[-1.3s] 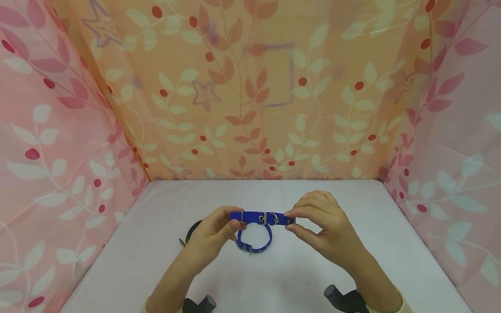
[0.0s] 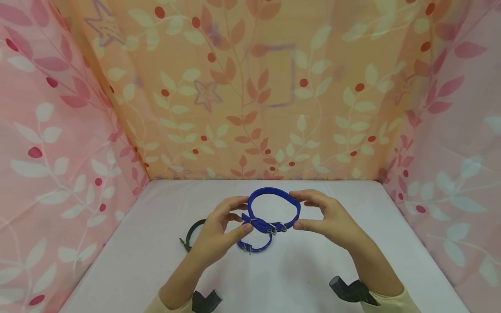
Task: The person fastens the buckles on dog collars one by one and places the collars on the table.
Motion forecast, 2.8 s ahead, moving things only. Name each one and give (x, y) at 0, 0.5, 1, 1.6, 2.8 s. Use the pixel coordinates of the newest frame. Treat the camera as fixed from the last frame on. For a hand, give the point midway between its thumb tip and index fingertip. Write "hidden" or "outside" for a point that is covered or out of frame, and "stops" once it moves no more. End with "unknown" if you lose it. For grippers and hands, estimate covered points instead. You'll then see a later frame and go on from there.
blue dog collar: (273, 210) (287, 215) (297, 220) (306, 225) (313, 232)
left hand: (251, 214) (270, 220) (281, 224) (291, 227) (299, 235)
right hand: (291, 210) (304, 214) (313, 222) (320, 228) (326, 235)

